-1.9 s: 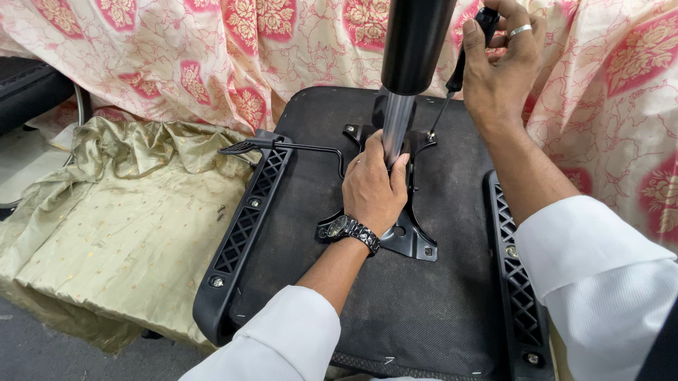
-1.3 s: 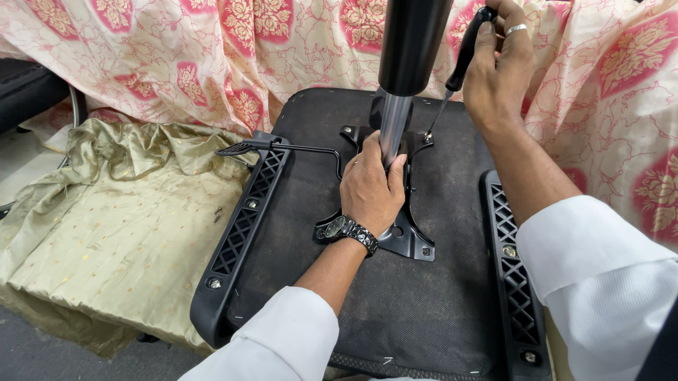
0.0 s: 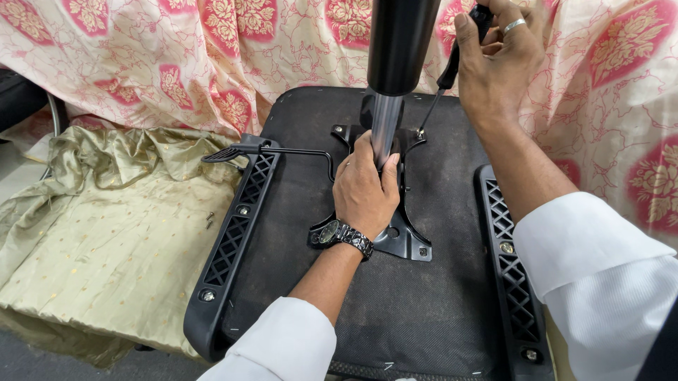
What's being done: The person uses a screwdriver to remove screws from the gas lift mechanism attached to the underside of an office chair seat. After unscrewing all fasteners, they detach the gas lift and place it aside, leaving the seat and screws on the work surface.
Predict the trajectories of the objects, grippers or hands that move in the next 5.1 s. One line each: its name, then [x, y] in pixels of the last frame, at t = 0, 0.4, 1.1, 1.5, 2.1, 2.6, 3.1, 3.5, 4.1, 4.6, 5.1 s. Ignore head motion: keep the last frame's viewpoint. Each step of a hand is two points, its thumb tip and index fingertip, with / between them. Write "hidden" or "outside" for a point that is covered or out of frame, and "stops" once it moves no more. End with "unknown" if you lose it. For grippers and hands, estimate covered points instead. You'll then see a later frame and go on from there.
black-handled screwdriver: [451, 70] [444, 70] [439, 72] [439, 74] [445, 77] [447, 75] [446, 69] [447, 68] [447, 70] [445, 67] [437, 72]
right hand: [464, 23]/[480, 11] [456, 23]/[469, 4] [440, 22]/[457, 16] [443, 20]/[465, 25] [476, 16]/[472, 36] [458, 24]/[475, 28] [467, 26]/outside [467, 24]/outside [453, 24]/outside [461, 24]/outside [440, 22]/[450, 7]

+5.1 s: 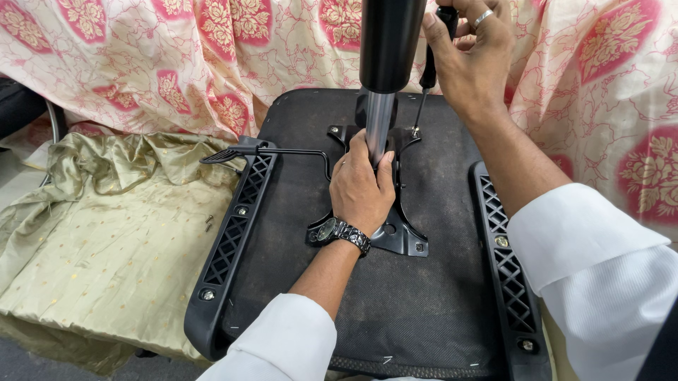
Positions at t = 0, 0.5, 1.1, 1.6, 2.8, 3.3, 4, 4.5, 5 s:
black-handled screwdriver: [430, 70] [437, 68] [440, 67] [437, 67] [434, 69] [437, 70] [476, 139] [415, 189] [351, 206]
left hand: [390, 153]/[367, 133] [390, 153]/[365, 131] [390, 153]/[366, 133] [389, 151]/[365, 131] [390, 152]/[368, 131] [391, 151]/[367, 129] [390, 154]/[361, 137] [417, 209]/[414, 213] [354, 227]/[347, 224]
right hand: [432, 21]/[441, 5] [452, 17]/outside [447, 20]/[458, 1] [448, 16]/[460, 3] [456, 10]/[460, 18] [448, 17]/[458, 13] [516, 77]/[518, 62] [425, 148]/[424, 136] [407, 125]/[427, 113]

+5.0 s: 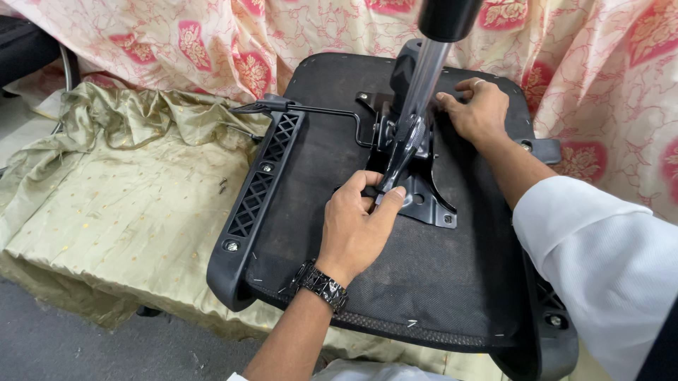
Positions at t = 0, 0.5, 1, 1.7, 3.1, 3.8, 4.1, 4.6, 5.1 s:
black-handled screwdriver: [396, 169] [348, 179] [348, 182] [336, 180] stops
small silver screw: hidden hidden hidden [454, 105] hidden hidden hidden hidden [225, 190]
left hand: [398, 191]/[387, 190] [356, 187]/[340, 176] [355, 197]/[341, 185] [343, 194]/[328, 173] [256, 144]/[251, 146] [233, 229]/[225, 232] [233, 217]/[233, 215] [229, 204]/[222, 209] [226, 195]/[226, 194]
right hand: [440, 98]/[460, 87] [439, 98]/[451, 98] [468, 90]/[462, 82] [446, 109]/[453, 102] [416, 173]/[439, 150] [421, 172]/[437, 144] [421, 176]/[436, 144] [422, 177]/[436, 146] [417, 179]/[439, 144]

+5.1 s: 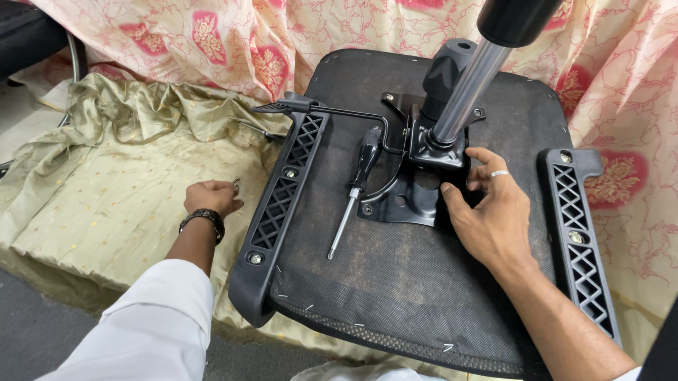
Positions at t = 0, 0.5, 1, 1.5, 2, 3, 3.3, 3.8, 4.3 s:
black-handled screwdriver: [357, 187] [357, 187] [358, 173] [325, 177] [352, 38] [360, 37] [381, 33] [389, 32] [400, 28]
left hand: [237, 190]/[236, 188] [353, 172]/[337, 173] [377, 181]/[349, 159] [334, 155]/[348, 172] [368, 40]/[359, 34] [372, 43]/[359, 32] [388, 41]/[382, 31] [405, 35]/[394, 32] [409, 40]/[400, 31]
right hand: [446, 188]/[471, 152] [444, 188]/[469, 153] [450, 187]/[469, 149] [452, 186]/[469, 147] [456, 186]/[471, 147] [455, 188]/[470, 149] [455, 189]/[470, 150] [491, 146]/[489, 119] outside

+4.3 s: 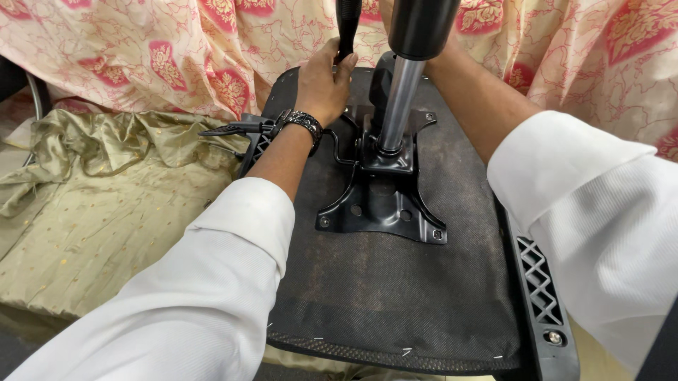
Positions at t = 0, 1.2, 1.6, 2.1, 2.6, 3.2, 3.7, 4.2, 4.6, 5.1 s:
left hand: [355, 55]/[347, 47] [351, 98]/[342, 91] [354, 93]/[346, 90] [343, 91]/[336, 86] [347, 91]/[341, 86] [370, 149]/[375, 147] [423, 304]/[436, 293] [429, 321]/[447, 308] [424, 296]/[447, 282] [399, 292]/[434, 277]
right hand: [386, 1]/[387, 11] outside [341, 1]/outside [338, 1]/outside [337, 7]/outside [336, 16]/outside stops

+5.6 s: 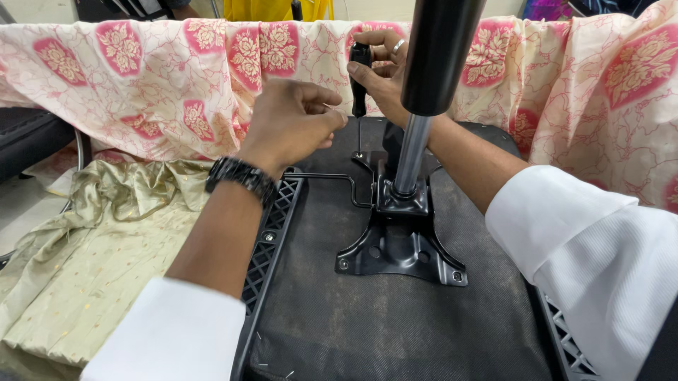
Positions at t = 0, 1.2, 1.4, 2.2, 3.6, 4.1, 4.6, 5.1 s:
left hand: [340, 119]/[337, 103] [363, 158]/[353, 151] [362, 159]/[354, 156] [365, 154]/[351, 151] [364, 156]/[346, 153] [362, 160]/[362, 156] [373, 168]/[377, 159] [379, 167]/[365, 152]
right hand: [350, 68]/[359, 40] [343, 62]/[347, 38] [339, 64]/[352, 44] [346, 52]/[349, 33] [344, 57]/[348, 36] [352, 56]/[352, 34] [350, 53]/[351, 35] [351, 59]/[351, 36]

